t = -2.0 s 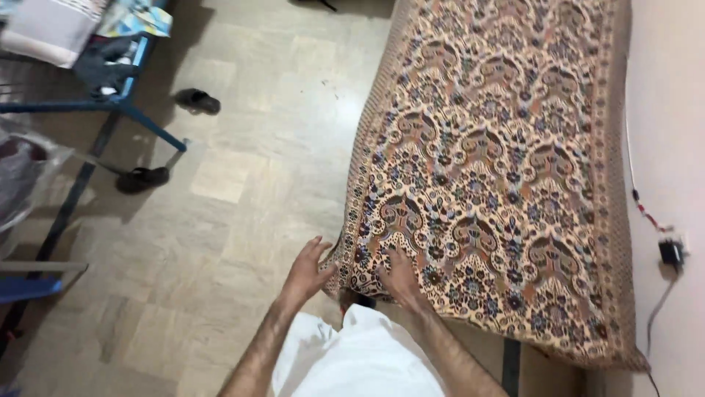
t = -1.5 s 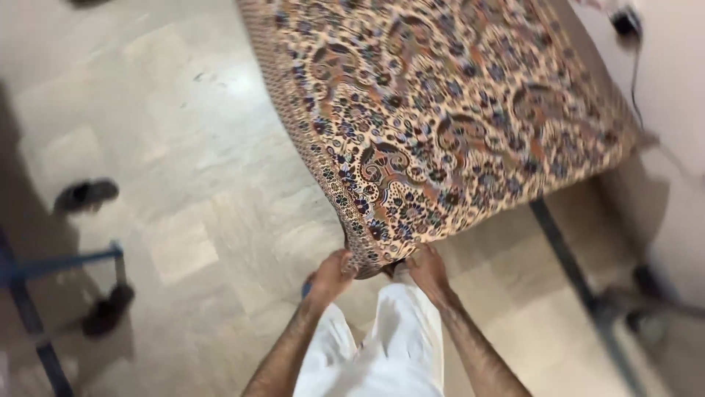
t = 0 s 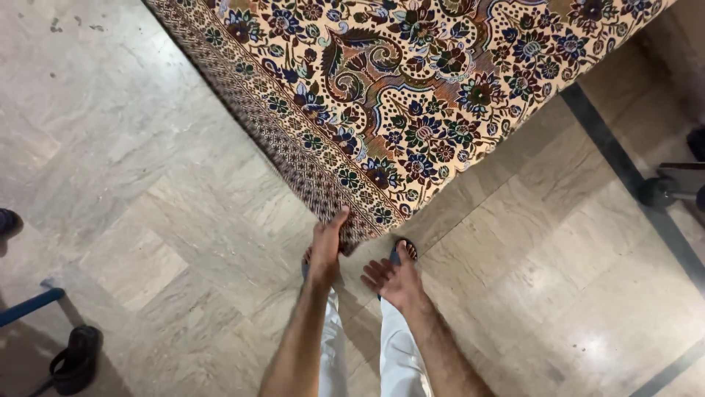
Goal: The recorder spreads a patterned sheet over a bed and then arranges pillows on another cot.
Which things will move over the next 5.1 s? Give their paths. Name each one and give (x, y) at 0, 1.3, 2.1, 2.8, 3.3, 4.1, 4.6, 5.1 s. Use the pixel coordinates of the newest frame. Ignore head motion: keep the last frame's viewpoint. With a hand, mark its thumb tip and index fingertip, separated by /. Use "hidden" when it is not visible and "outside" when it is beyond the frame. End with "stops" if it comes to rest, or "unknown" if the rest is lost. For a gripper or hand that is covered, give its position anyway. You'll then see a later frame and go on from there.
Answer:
patterned floral bedsheet: (397, 88) (424, 81) (408, 82) (418, 53) outside stops
left hand: (348, 211)/(352, 218) (370, 215)/(371, 191) (307, 220)/(310, 219) (359, 278)/(353, 271) (286, 241)/(276, 210) (116, 239)/(23, 147) (84, 120)/outside outside
right hand: (405, 244)/(380, 259) (513, 201)/(502, 190) (411, 287)/(397, 295) (364, 267)/(363, 254) (390, 232)/(400, 201) (464, 162)/(503, 87) (407, 24)/outside outside

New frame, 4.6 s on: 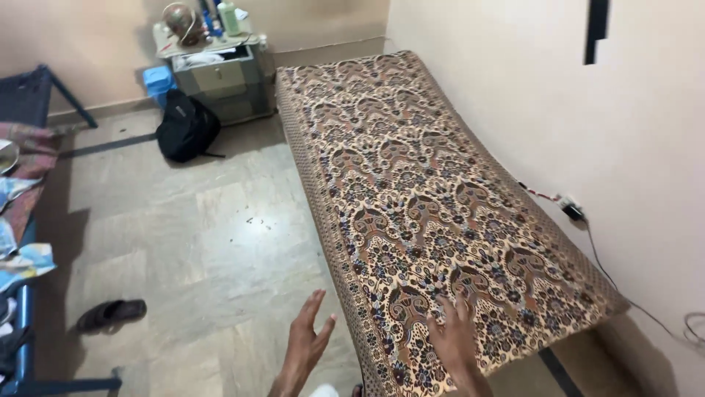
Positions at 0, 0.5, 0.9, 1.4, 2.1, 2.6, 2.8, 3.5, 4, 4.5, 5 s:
patterned floral bedsheet: (424, 204) (424, 204) (424, 204) (424, 204) (424, 204) (424, 204) (347, 102) (361, 108) (355, 102) (348, 118) (340, 140)
left hand: (334, 317)/(322, 291) (268, 263)/(255, 246) (234, 199)/(229, 185) (233, 114)/(234, 109) (247, 65)/(252, 65) (272, 85)/(277, 86) (283, 92)/(285, 89) (278, 101)/(277, 103) (279, 95)/(276, 94) (284, 119)/(285, 122) (281, 124)/(285, 124)
right hand: (430, 319)/(441, 297) (353, 234)/(359, 221) (313, 197)/(318, 190) (296, 131)/(301, 126) (277, 76)/(286, 75) (291, 91)/(301, 91) (298, 90)/(308, 88) (314, 95)/(324, 92) (299, 110)/(310, 114) (300, 126)/(299, 128) (295, 161)/(294, 165)

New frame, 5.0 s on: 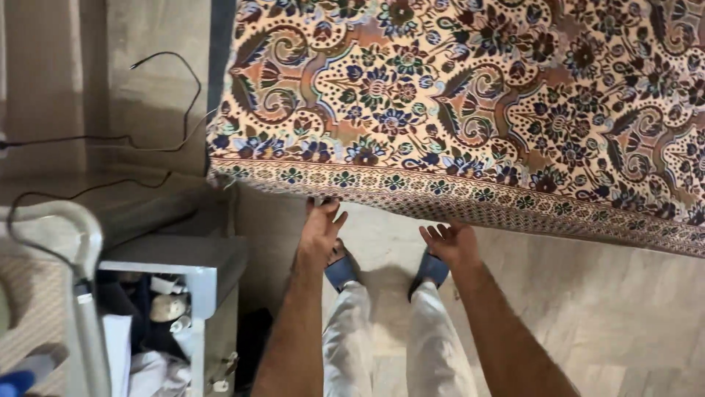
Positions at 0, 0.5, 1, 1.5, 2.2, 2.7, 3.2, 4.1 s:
patterned floral bedsheet: (463, 105) (440, 126) (425, 135) (423, 131) (433, 125) (428, 124) (421, 100) (468, 81)
left hand: (335, 204)/(320, 191) (342, 196)/(323, 182) (337, 193)/(326, 191) (327, 210)/(320, 210) (442, 202)/(457, 158) (463, 201)/(466, 158) (572, 213)/(593, 185) (601, 225)/(638, 209)
right hand: (450, 216)/(439, 216) (461, 202)/(441, 208) (465, 217)/(456, 220) (470, 231)/(467, 236) (523, 239)/(513, 240) (584, 241)/(574, 232) (591, 257)/(592, 255) (619, 288)/(595, 279)

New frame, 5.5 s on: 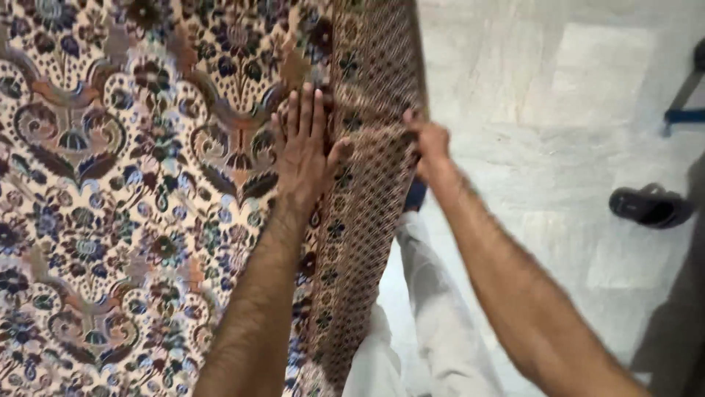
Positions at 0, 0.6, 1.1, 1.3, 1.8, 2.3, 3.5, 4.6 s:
patterned floral bedsheet: (187, 187) (187, 189) (173, 116) (159, 73) (162, 62) (162, 62) (135, 166) (207, 161)
left hand: (349, 142)/(316, 96) (346, 130)/(321, 89) (344, 67)/outside outside outside outside (206, 48)/(212, 53) (331, 37)/(327, 95)
right hand: (403, 115)/(402, 122) (394, 109)/(388, 113) outside outside outside outside outside outside

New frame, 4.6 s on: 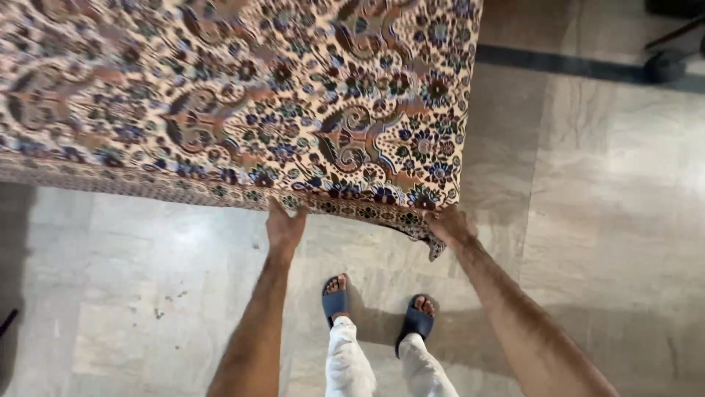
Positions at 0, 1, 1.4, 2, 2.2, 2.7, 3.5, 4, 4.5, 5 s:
patterned floral bedsheet: (253, 105) (181, 28) (181, 28) (181, 28) (181, 28) (181, 28) (181, 28) (181, 28) (181, 28) (370, 23)
single bed with mattress: (253, 105) (253, 105) (253, 105) (253, 105) (253, 105) (253, 105) (253, 105) (253, 105) (381, 31) (373, 25)
left hand: (303, 203)/(271, 199) outside outside (691, 21)/outside outside outside outside/(503, 20) (502, 63)/(476, 97) (438, 61)/(439, 72) (432, 61)/(430, 71)
right hand: (424, 213)/(438, 216) outside/(670, 308) outside outside outside outside outside outside outside outside

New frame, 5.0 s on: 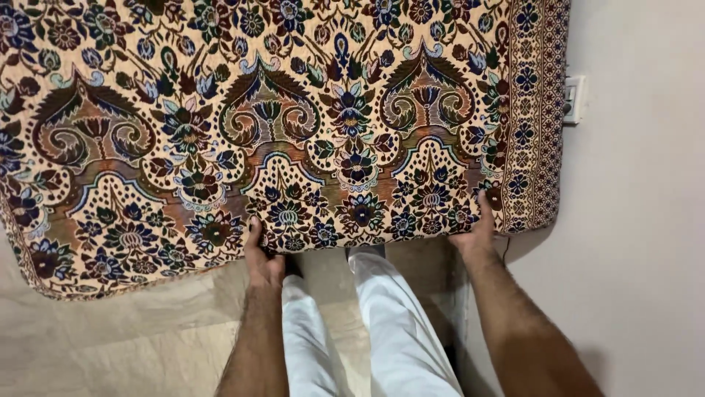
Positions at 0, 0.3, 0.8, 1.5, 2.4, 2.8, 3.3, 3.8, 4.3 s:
patterned floral bedsheet: (292, 121) (290, 112) (292, 107) (310, 195) (300, 156) (298, 129) outside stops
single bed with mattress: (292, 127) (290, 118) (292, 113) (310, 199) (299, 161) (297, 135) outside stops
left hand: (255, 219)/(263, 214) (256, 217)/(261, 210) (257, 220)/(260, 212) (264, 232)/(267, 225) (265, 227)/(273, 219) (261, 234)/(265, 219) (266, 229)/(250, 222) outside unknown
right hand: (480, 191)/(469, 217) (481, 189)/(464, 192) (481, 190)/(465, 191) (474, 222)/(478, 227) (446, 212)/(445, 210) (450, 204)/(449, 214) (476, 205)/(484, 195) outside outside

